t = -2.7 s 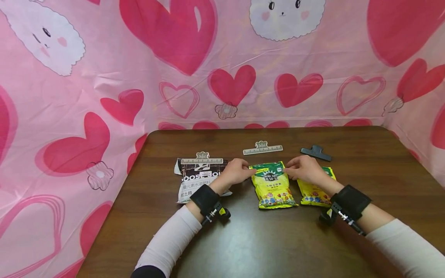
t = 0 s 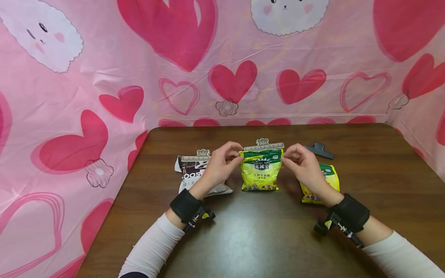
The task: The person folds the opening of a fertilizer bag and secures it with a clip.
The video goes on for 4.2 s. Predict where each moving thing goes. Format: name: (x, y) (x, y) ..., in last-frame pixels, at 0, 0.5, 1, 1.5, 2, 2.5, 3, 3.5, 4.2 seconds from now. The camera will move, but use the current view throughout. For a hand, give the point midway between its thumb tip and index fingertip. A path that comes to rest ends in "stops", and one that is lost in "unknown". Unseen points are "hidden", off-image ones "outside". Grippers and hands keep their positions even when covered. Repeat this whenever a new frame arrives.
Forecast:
left hand: (240, 155) (243, 158) (248, 163) stops
right hand: (282, 158) (277, 159) (275, 162) (275, 164) (274, 164) (275, 163) (275, 164) stops

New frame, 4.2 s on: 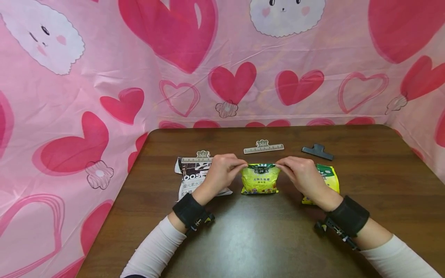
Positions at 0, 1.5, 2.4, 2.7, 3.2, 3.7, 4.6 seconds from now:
left hand: (245, 166) (257, 170) (256, 174) (251, 174) (251, 175) (244, 174) (241, 173)
right hand: (274, 168) (261, 172) (261, 175) (266, 177) (266, 177) (271, 177) (273, 177)

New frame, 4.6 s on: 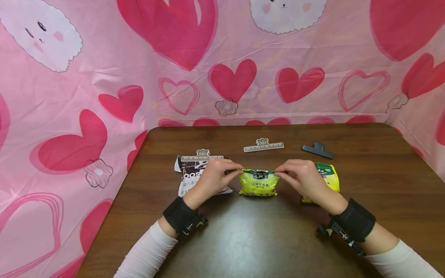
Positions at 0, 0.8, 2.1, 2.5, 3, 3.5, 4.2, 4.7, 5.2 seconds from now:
white piano-key clip: (264, 146) (264, 146) (261, 145) (261, 146) (259, 148) (258, 150) (266, 153) (266, 158) (266, 164)
right hand: (274, 176) (268, 152) (258, 143) (258, 144) (257, 145) (256, 146) (268, 149) (271, 158) (270, 164)

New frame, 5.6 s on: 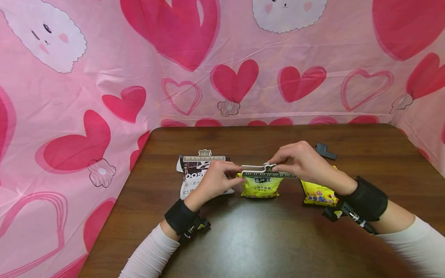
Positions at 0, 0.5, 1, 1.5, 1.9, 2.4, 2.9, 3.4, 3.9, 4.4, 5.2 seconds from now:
white piano-key clip: (268, 171) (265, 175) (263, 176) (263, 176) (262, 175) (263, 174) (263, 173) (262, 169) (259, 164) stops
left hand: (243, 178) (243, 180) (243, 181) (244, 181) (244, 181) (244, 180) (245, 177) (244, 171) (241, 164) (238, 162) (238, 166)

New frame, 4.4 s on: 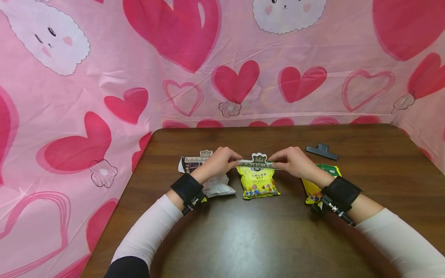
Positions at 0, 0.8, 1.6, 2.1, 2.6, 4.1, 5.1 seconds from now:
yellow and green fertilizer bag: (321, 185) (321, 185) (321, 185) (321, 185) (321, 185) (323, 184) (317, 171)
left hand: (239, 162) (239, 166) (258, 164) (295, 176) (302, 174) (301, 170) (297, 160)
right hand: (268, 165) (268, 167) (283, 160) (323, 164) (341, 174) (337, 169) (338, 160)

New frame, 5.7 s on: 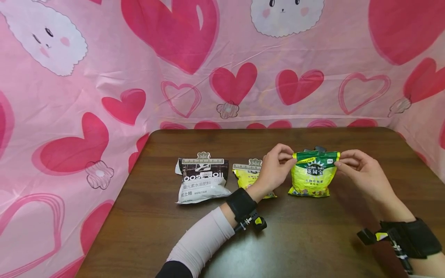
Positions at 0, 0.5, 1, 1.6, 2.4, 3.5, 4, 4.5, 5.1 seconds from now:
yellow and green fertilizer bag: (313, 175) (314, 175) (314, 177) (314, 177) (313, 179) (313, 182) stops
left hand: (293, 158) (300, 163) (304, 165) (305, 167) (304, 170) (300, 173) (300, 173) (302, 174) (312, 177)
right hand: (338, 162) (334, 164) (333, 166) (333, 169) (332, 171) (333, 175) (332, 175) (332, 177) (317, 177)

